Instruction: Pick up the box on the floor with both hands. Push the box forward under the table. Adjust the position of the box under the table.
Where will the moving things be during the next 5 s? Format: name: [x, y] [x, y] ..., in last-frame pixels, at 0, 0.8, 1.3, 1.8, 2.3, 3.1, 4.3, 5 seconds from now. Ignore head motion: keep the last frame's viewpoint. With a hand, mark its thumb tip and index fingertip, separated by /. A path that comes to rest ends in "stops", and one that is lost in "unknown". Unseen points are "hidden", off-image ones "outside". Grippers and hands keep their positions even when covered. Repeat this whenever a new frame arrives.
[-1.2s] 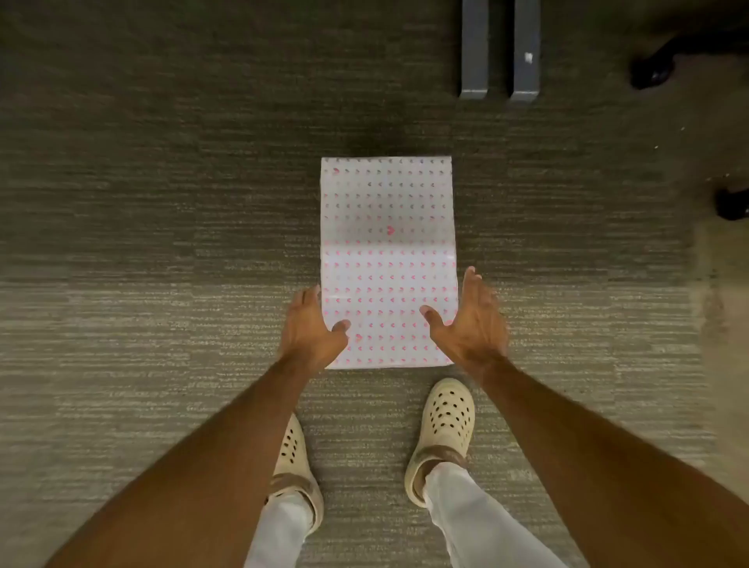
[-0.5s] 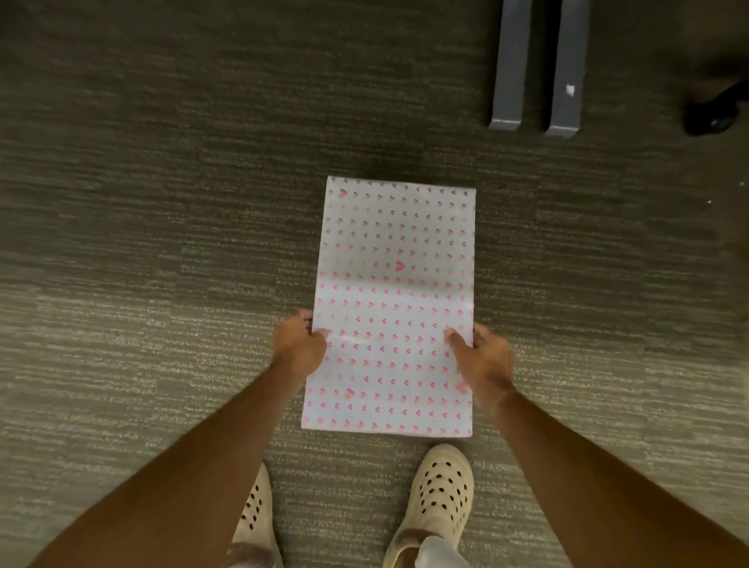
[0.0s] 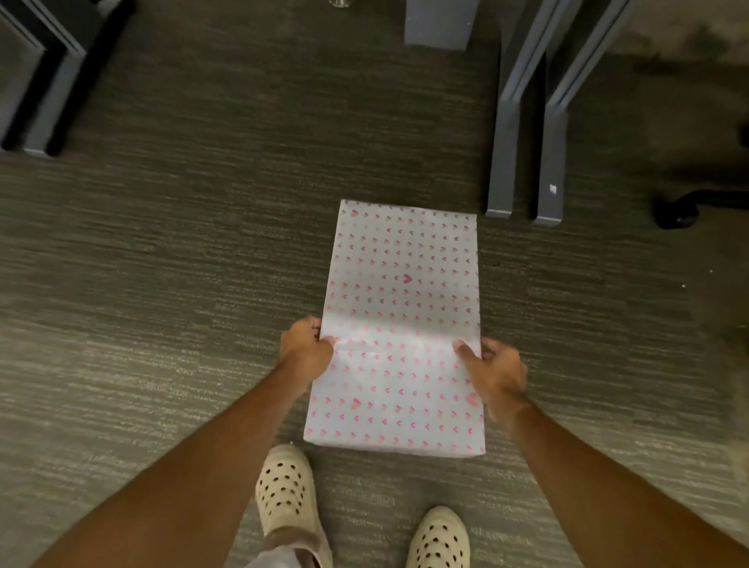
white box with pink hearts: [400, 328] [404, 185] [412, 151] [417, 154] stops
left hand: [331, 335]/[329, 329] [347, 176]/[343, 177] [363, 138]/[364, 140] [371, 142]/[371, 143] [374, 146]/[367, 142] [403, 142]/[379, 79] [400, 151]/[380, 107] [374, 144]/[367, 133]
right hand: [456, 340]/[464, 343] [452, 183]/[467, 187] [453, 146]/[465, 153] [456, 148]/[465, 157] [455, 149]/[466, 157] [429, 143]/[470, 93] [442, 150]/[476, 112] [450, 146]/[464, 153]

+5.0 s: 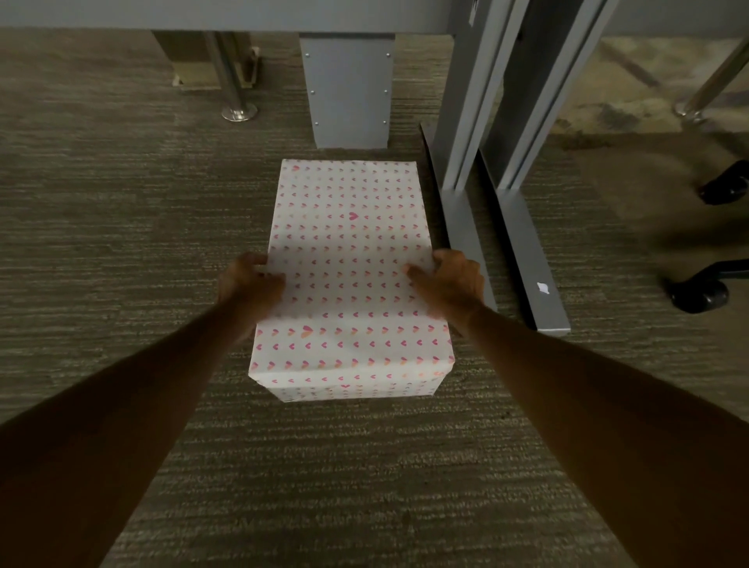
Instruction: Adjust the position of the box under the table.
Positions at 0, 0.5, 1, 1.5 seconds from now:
white box with pink hearts: [351, 279] [379, 248] [393, 238] [395, 239]
left hand: [280, 275]/[268, 260] [311, 235]/[299, 223] [334, 236]/[320, 224] [357, 247]/[322, 201]
right hand: [397, 262]/[419, 265] [429, 224]/[447, 220] [439, 218]/[455, 215] [425, 232]/[457, 203]

